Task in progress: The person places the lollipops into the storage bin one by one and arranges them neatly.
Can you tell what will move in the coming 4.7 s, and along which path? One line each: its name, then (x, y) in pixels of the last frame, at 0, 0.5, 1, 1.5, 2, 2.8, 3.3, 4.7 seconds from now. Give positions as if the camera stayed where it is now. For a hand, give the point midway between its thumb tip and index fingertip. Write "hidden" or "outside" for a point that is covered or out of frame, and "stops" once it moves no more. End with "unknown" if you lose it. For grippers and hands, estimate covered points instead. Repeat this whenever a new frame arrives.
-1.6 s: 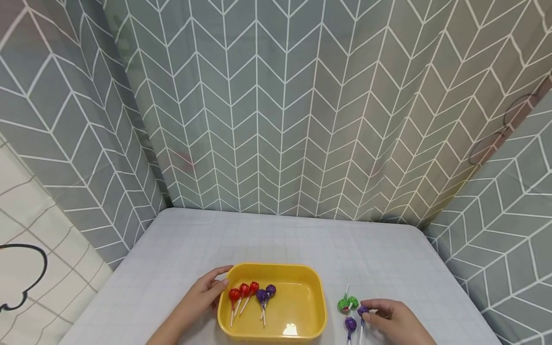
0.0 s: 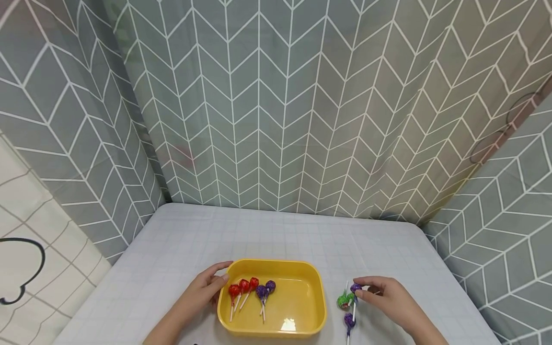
purple lollipop: (355, 293) (355, 289) (351, 282) (345, 278) (336, 276) (318, 276) (305, 276) (283, 276)
right hand: (355, 291) (353, 287) (349, 281) (342, 277) (333, 274) (315, 273) (302, 276) (280, 277)

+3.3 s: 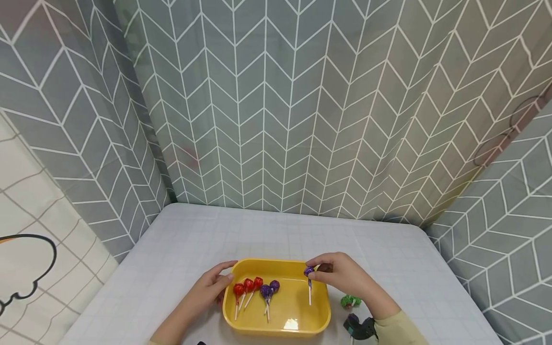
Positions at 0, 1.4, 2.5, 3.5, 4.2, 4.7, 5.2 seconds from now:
purple lollipop: (309, 276) (287, 276) (284, 284) (282, 288) stops
right hand: (306, 275) (285, 277) (282, 286) stops

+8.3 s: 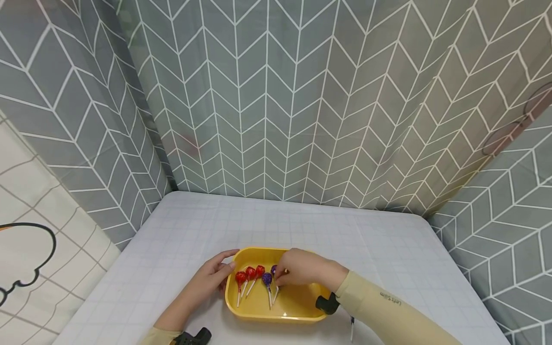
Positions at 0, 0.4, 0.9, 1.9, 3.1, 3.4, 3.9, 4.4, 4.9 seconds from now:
right hand: (274, 288) (273, 291) (271, 286) (271, 275) (271, 279) (270, 279) (270, 280) (270, 279) (270, 273)

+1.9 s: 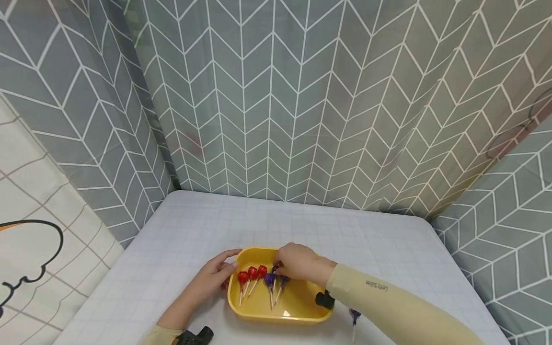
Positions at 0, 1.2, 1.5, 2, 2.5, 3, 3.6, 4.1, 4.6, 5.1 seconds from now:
right hand: (274, 275) (274, 279) (272, 279) (272, 280) (273, 279) (273, 273) (279, 260) (295, 250) (318, 248) (343, 258)

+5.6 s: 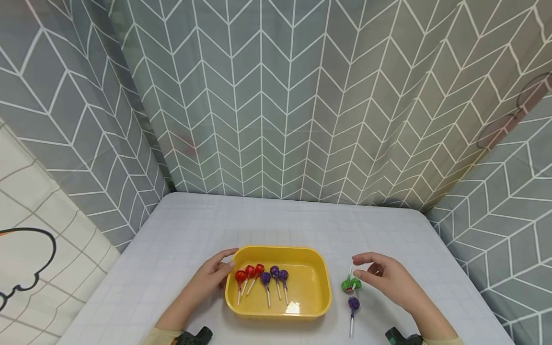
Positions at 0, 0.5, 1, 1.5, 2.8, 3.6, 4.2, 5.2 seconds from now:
purple lollipop: (354, 307) (354, 307) (354, 307) (353, 305) (352, 308) (356, 308) (357, 295) (340, 273)
right hand: (353, 269) (359, 292) (356, 304) (351, 306) (349, 310) (353, 310) (354, 294) (338, 272)

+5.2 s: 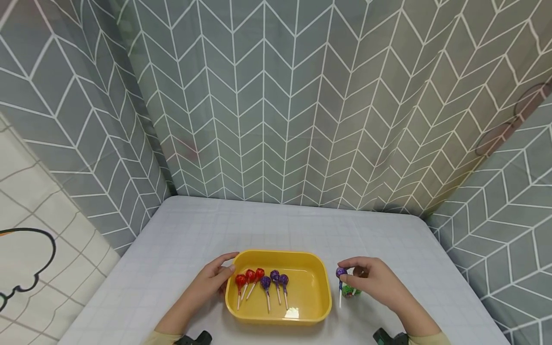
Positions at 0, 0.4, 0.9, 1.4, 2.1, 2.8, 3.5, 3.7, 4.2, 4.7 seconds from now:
purple lollipop: (341, 277) (331, 272) (318, 267) (307, 265) (296, 272) (292, 278) (293, 281) (292, 281) (292, 283) (291, 286)
right hand: (338, 276) (329, 271) (316, 266) (304, 265) (292, 272) (289, 278) (289, 283) stops

